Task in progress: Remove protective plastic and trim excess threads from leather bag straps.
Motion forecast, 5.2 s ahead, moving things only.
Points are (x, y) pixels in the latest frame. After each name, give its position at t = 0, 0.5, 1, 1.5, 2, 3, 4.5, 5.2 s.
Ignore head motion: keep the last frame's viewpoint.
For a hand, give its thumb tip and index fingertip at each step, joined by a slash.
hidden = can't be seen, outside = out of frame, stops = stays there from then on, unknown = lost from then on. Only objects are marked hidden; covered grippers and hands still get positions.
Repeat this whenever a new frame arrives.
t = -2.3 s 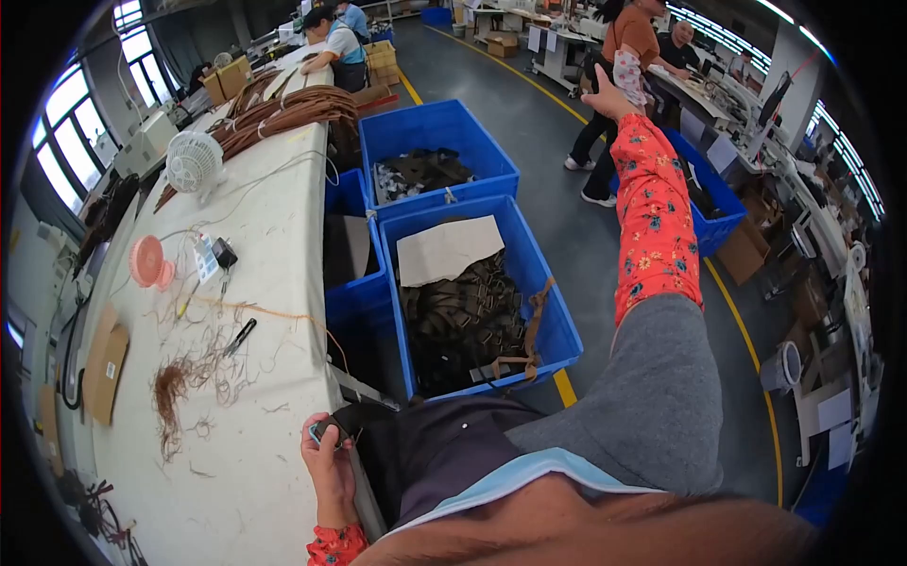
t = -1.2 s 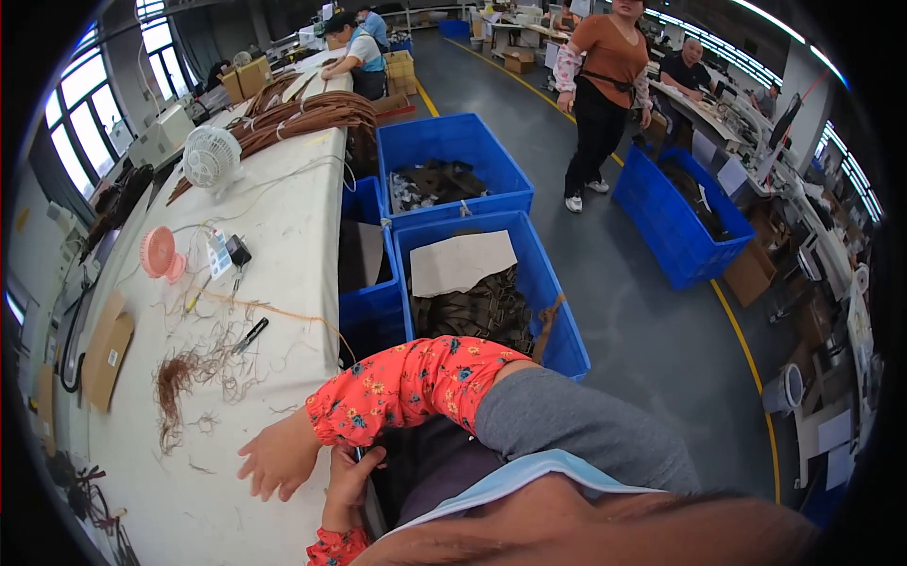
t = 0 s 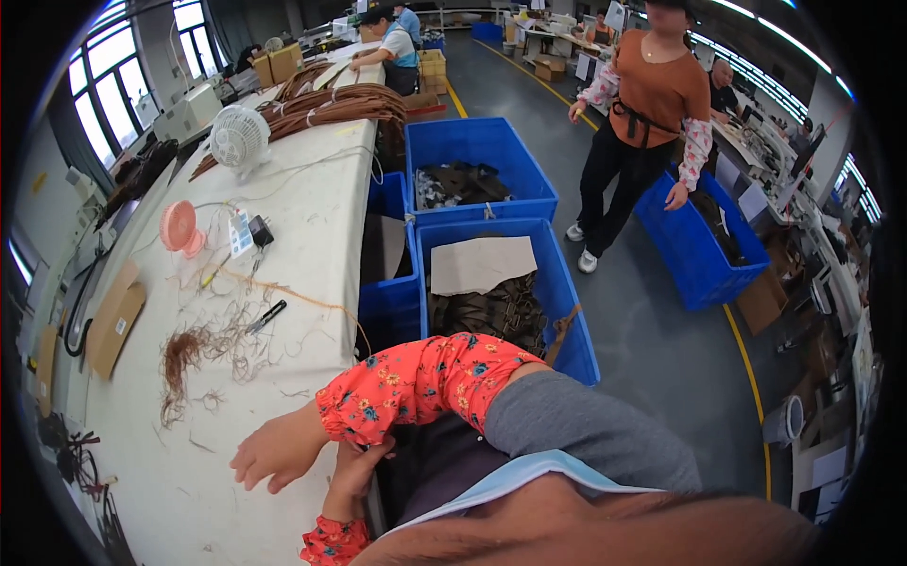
olive webbing strap with metal buckle: hidden hidden (374, 407) (390, 407) stops
left hand: (391, 439)/(380, 419) (393, 441)/(382, 421) (347, 415)/(350, 399) (357, 423)/(352, 398) (362, 421)/(356, 397) (365, 423)/(355, 397) (368, 420)/(345, 391) (338, 413)/(356, 421)
right hand: (277, 496)/(248, 491) (288, 508)/(268, 504) (348, 369)/(334, 364) (391, 402)/(385, 403) (390, 397)/(385, 401) (391, 400)/(387, 401) (392, 417)/(363, 388) (383, 395)/(393, 421)

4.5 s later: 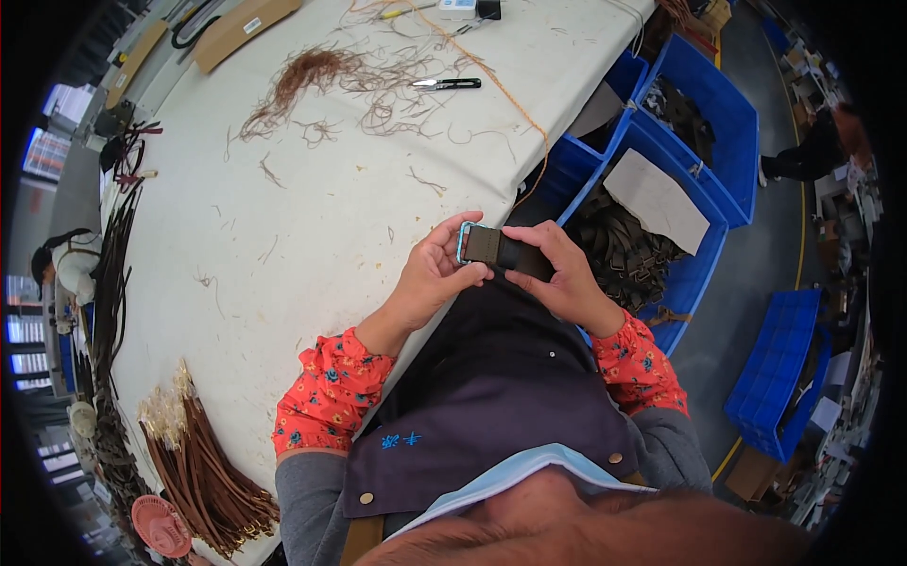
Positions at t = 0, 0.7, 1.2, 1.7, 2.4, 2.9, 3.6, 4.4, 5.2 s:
olive webbing strap with metal buckle: (524, 258) (522, 264) (520, 268) (507, 249) (538, 250) (539, 250) (328, 274) (288, 325) (297, 322)
left hand: (485, 265)/(480, 216) (461, 235)/(470, 254) (436, 224)/(450, 238) (384, 204)/(396, 214) (397, 201)/(407, 214) (393, 202)/(403, 214) (224, 290)/(224, 283) (354, 309)/(344, 282) (332, 278)/(331, 276)
right hand: (508, 280)/(507, 231) (522, 255)/(502, 282) (516, 272)/(502, 282) (567, 291)/(557, 289) (628, 287)/(603, 262) (635, 294)/(611, 259) (392, 234)/(378, 235) (491, 77)/(482, 69) (455, 88)/(446, 77)

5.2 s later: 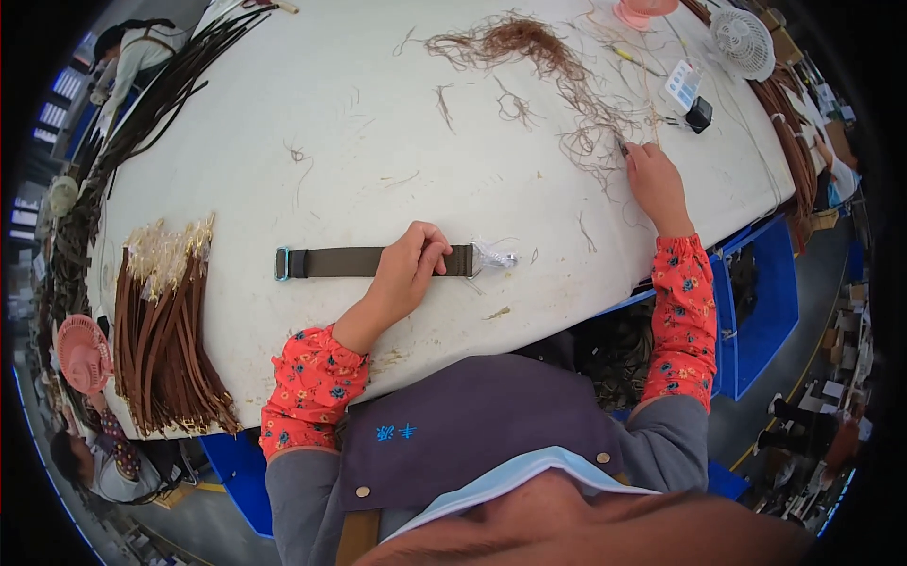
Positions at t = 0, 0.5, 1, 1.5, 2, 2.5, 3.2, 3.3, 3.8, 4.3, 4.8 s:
black thread snips: (625, 150) (606, 206) (476, 275) (475, 275) (474, 274) (474, 274) (468, 274) (467, 274) (467, 273) (473, 248) (473, 247)
left hand: (440, 245)/(439, 243) (468, 279)/(470, 269) (460, 267)/(457, 263) (463, 266)/(457, 264) (463, 266)/(457, 265) (444, 249)/(443, 236) (458, 267)/(461, 264) (457, 265)/(460, 262) (454, 258)/(456, 257) (454, 234)/(455, 235) (456, 235)/(457, 235)
right hand: (629, 159)/(628, 144) (595, 202)/(592, 180) (497, 275)/(493, 266) (508, 273)/(501, 269) (505, 273)/(498, 271) (504, 273)/(498, 271) (503, 274)/(495, 268) (502, 274)/(495, 270) (499, 275)/(493, 271) (508, 251)/(499, 248) (505, 251)/(497, 249)

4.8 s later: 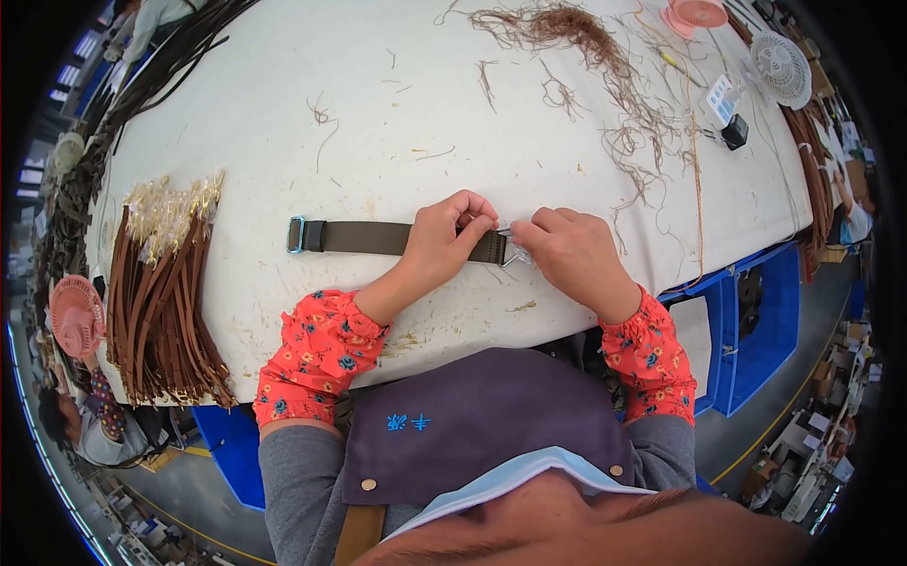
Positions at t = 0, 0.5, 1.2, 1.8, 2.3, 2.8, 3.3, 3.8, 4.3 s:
black thread snips: (506, 232) (505, 231) (500, 233) (501, 233) (542, 274) (531, 301) (556, 283) (518, 278) (505, 272)
left hand: (487, 217)/(488, 217) (477, 210)/(474, 203) (482, 229)/(480, 226) (474, 215)/(473, 206) (465, 249)/(483, 220) (450, 251)/(469, 236) (476, 285)/(489, 255) (486, 272)/(483, 266) (479, 281)/(480, 260)
right hand: (537, 241)/(529, 237) (537, 241)/(529, 235) (532, 239)/(520, 233) (528, 238)/(520, 234) (530, 278)/(524, 241) (549, 282)/(530, 279) (536, 302)/(531, 277) (529, 284)/(527, 266) (522, 278)/(521, 272)

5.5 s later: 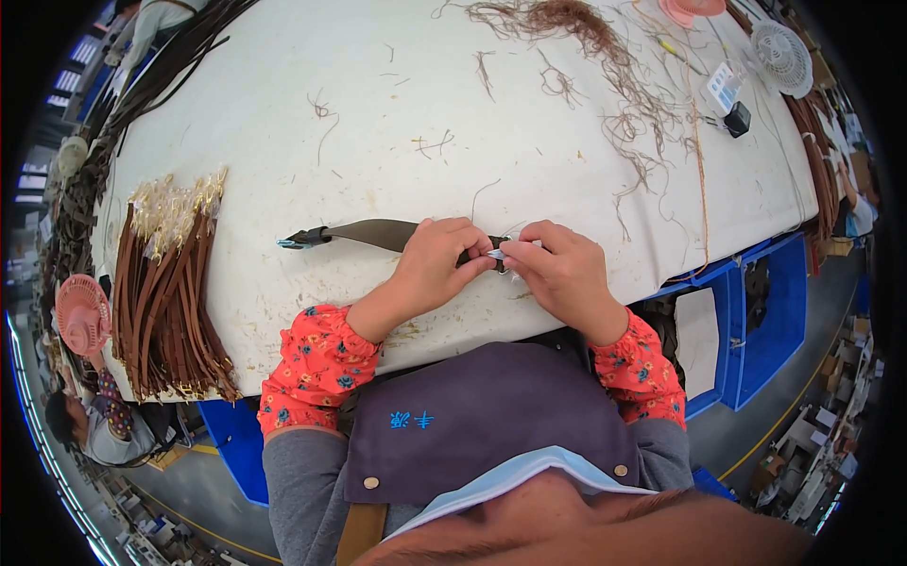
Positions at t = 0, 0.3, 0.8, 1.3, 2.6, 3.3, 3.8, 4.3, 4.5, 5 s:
black thread snips: (499, 255) (503, 264) (496, 263) (505, 265) (506, 264) (509, 238) stops
left hand: (490, 265)/(480, 252) (482, 254)/(476, 253) (483, 251)/(476, 253) (468, 283)/(470, 272) (481, 259)/(483, 241) (492, 231)/(485, 231) (493, 233)/(484, 232) (493, 232)/(484, 232) (493, 232)/(483, 232) (487, 223)/(479, 224)
right hand: (515, 261)/(511, 248) (521, 267)/(518, 261) (512, 269)/(514, 266) (521, 268)/(523, 263) (520, 263)/(525, 261) (521, 242)/(522, 236) (520, 244)/(519, 235) stops

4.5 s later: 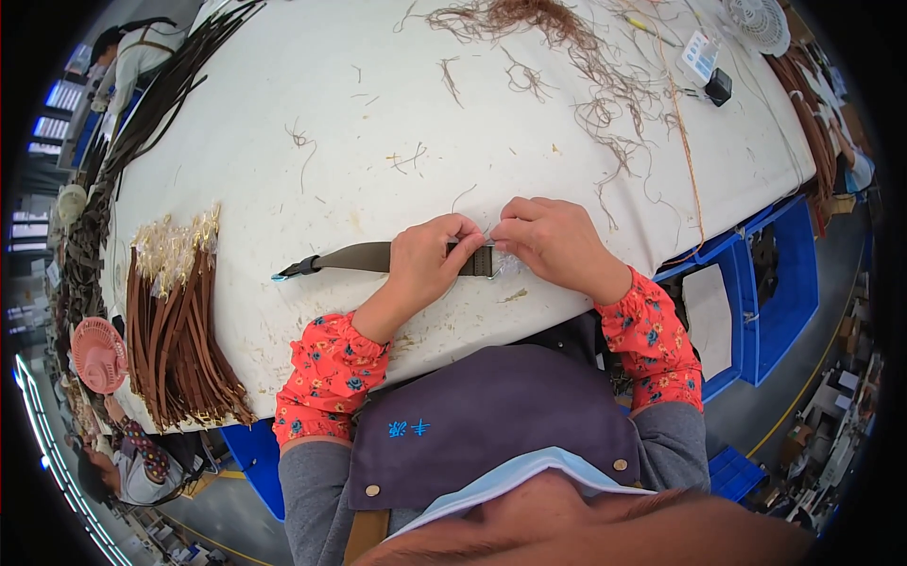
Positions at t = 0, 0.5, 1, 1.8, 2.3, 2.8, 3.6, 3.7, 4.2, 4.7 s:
olive webbing strap with metal buckle: (380, 256) (380, 257) (380, 256) (406, 257) (416, 243) (426, 250) (579, 257) (589, 263) (606, 297) (560, 354)
black thread snips: (490, 242) (486, 240) (486, 241) (655, 137) (671, 136) stops
left hand: (479, 237)/(470, 238) (472, 229)/(465, 231) (473, 230)/(466, 232) (406, 275)/(412, 232) (408, 254)/(403, 224) (413, 261)/(417, 235) (463, 293)/(485, 231) (474, 286)/(495, 219) (524, 269)/(545, 222) (559, 330)/(585, 308)
right hand: (504, 245)/(504, 237) (501, 244)/(500, 234) (498, 244)/(502, 238) (658, 156)/(658, 132) (481, 228)/(474, 212) (484, 240)/(468, 210) (674, 256)/(665, 244) (684, 266)/(676, 253) (677, 316)/(670, 304) (557, 380)/(540, 363)

